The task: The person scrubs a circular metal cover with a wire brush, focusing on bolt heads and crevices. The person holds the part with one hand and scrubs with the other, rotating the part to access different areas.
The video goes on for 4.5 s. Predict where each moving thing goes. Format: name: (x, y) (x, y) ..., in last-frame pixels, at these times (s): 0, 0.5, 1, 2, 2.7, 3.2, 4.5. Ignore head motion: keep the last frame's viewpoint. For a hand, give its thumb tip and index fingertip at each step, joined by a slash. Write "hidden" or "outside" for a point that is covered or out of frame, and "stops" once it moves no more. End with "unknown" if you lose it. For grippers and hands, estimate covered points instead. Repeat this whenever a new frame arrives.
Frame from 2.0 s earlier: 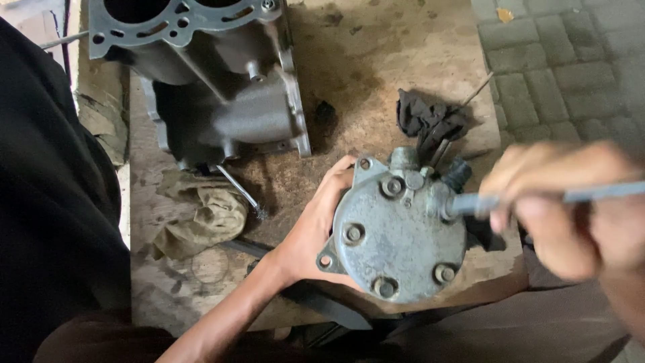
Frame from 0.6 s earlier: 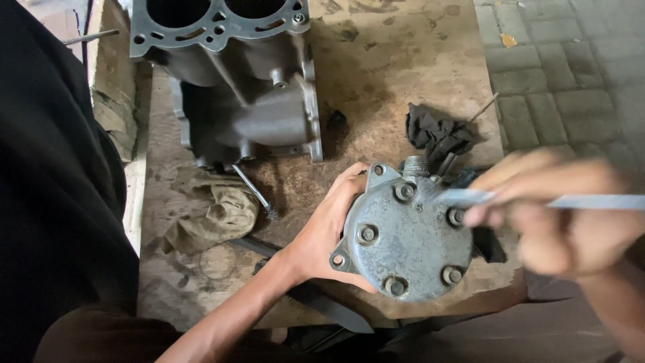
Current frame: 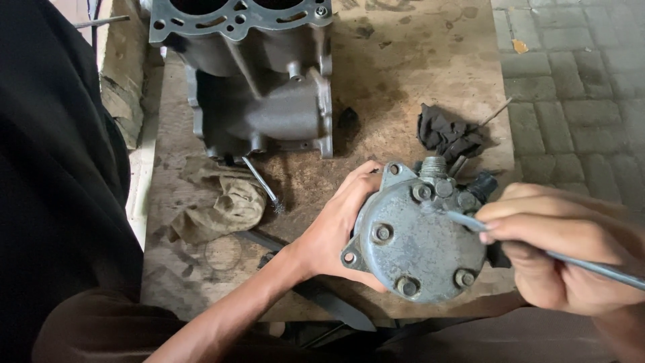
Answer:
wire brush with long metal handle: (544, 252) (536, 245) (547, 203) (542, 242) (542, 209) (551, 210) (548, 238)
right hand: (513, 244)/(485, 229) (490, 229)/(475, 217) (508, 196)/(490, 208) (489, 222)/(473, 217) (497, 202)/(481, 202) (514, 192)/(499, 208) (511, 243)/(490, 264)

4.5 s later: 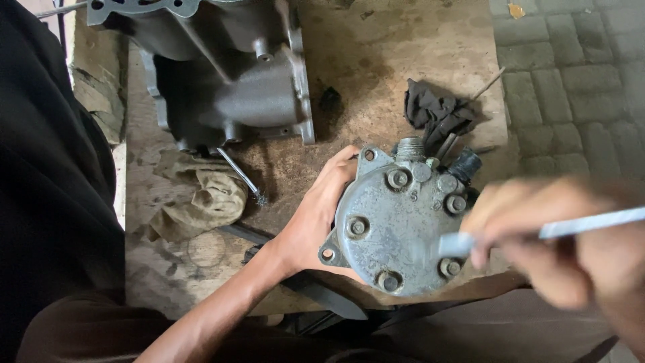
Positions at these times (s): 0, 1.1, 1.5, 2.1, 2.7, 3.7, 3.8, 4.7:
round grey metal compressor with bolted cover: (402, 229) (404, 223) (408, 220) (407, 220) (407, 215) stops
wire brush with long metal handle: (542, 231) (545, 253) (554, 200) (560, 203) (502, 248) (482, 262) (482, 273) (495, 282)
left hand: (370, 285)/(373, 166) (372, 277)/(374, 167) (373, 277)/(376, 162) (375, 277)/(375, 166) (368, 277)/(371, 161) (379, 272)/(370, 161) (379, 272)/(371, 161) (371, 273)/(372, 161)
right hand: (500, 238)/(480, 260) (506, 269)/(468, 258) (527, 190)/(500, 226) (519, 211)/(515, 238) (456, 245)/(447, 217) (435, 228)/(428, 243) (434, 238)/(435, 252) (446, 257)/(442, 270)

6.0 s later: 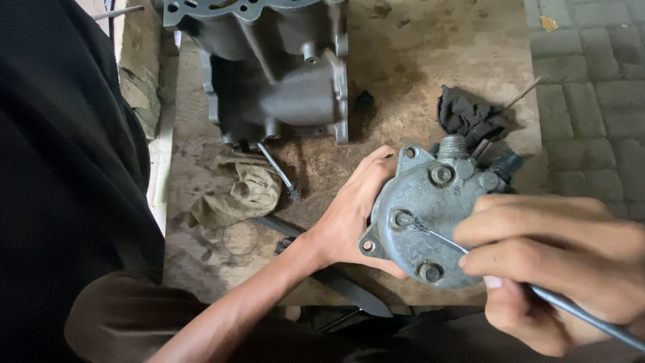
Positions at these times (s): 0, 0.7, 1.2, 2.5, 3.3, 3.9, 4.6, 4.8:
wire brush with long metal handle: (534, 289) (508, 297) (514, 275) (515, 273) (512, 191) (515, 194) (516, 187) (519, 194)
right hand: (494, 260)/(474, 263) (450, 292)/(466, 294) (434, 276)/(437, 235) (423, 263)/(415, 243) (433, 217)/(427, 207) (429, 229)/(425, 211) (429, 223)/(428, 215) (428, 219)/(429, 219)

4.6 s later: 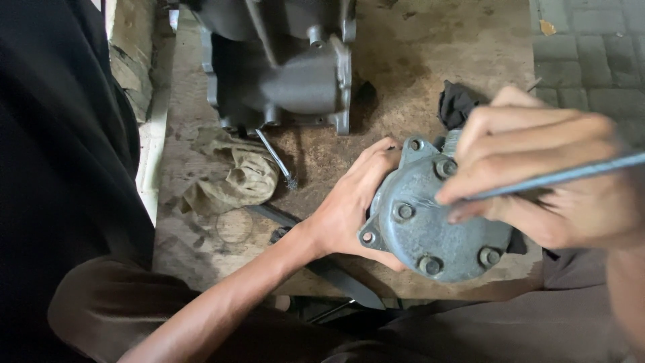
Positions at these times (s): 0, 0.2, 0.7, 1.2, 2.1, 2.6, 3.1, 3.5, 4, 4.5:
wire brush with long metal handle: (534, 183) (537, 190) (538, 205) (541, 204) (533, 228) (526, 210) (522, 228) (521, 236) (524, 244) (532, 243)
right hand: (441, 217)/(440, 208) (440, 213)/(441, 213) (438, 217)/(441, 203) (447, 209)/(447, 195) (415, 226)/(418, 209) (423, 213)/(420, 205) (413, 220)/(419, 209) (420, 228)/(422, 214) (437, 272)/(443, 268) (444, 274)/(443, 267)

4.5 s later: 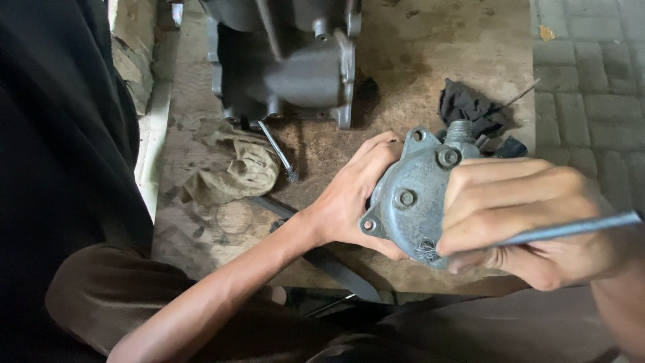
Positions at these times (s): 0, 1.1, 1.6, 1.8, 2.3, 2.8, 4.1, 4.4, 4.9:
wire brush with long metal handle: (534, 235) (553, 239) (554, 254) (557, 254) (555, 253) (608, 142) (513, 137) stops
left hand: (407, 262)/(406, 161) (403, 264)/(404, 163) (405, 261)/(405, 159) (401, 265)/(406, 156) (403, 265)/(407, 158) (402, 265)/(411, 157) (426, 262)/(392, 138) (422, 263)/(398, 144) (419, 257)/(395, 138)
right hand: (446, 264)/(445, 258) (461, 271)/(465, 261) (468, 277)/(466, 278) (464, 280)/(463, 275) (468, 284)/(466, 282) (599, 130)/(578, 139) (484, 141)/(454, 121) (485, 136)/(454, 119) (479, 139)/(453, 119)

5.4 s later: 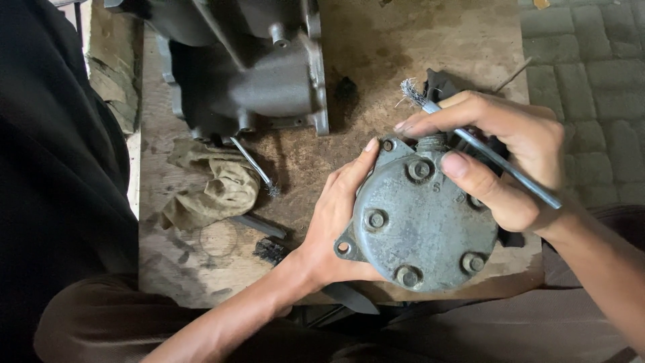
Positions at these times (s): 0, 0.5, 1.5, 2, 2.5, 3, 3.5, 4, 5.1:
round grey metal compressor with bolted cover: (425, 221) (392, 187) (388, 189) (386, 195) (393, 197) (395, 197) (393, 197) (394, 205) (410, 213)
wire brush with long metal handle: (482, 146) (455, 130) (451, 195) (452, 200) (455, 202) (457, 202) (458, 205) (461, 208) (607, 166)
left hand: (409, 271)/(366, 146) (390, 262)/(346, 120) (392, 261)/(346, 117) (407, 294)/(347, 214) (409, 277)/(420, 225) (408, 271)/(438, 254) (428, 273)/(414, 284) (406, 273)/(367, 150) (439, 295)/(400, 156)
right hand: (445, 157)/(419, 131) (435, 161)/(411, 98) (449, 234)/(414, 163) (449, 246)/(412, 170) (452, 243)/(417, 165) (455, 245)/(415, 167) (458, 248)/(412, 168) (442, 247)/(420, 168) (553, 159)/(535, 157)

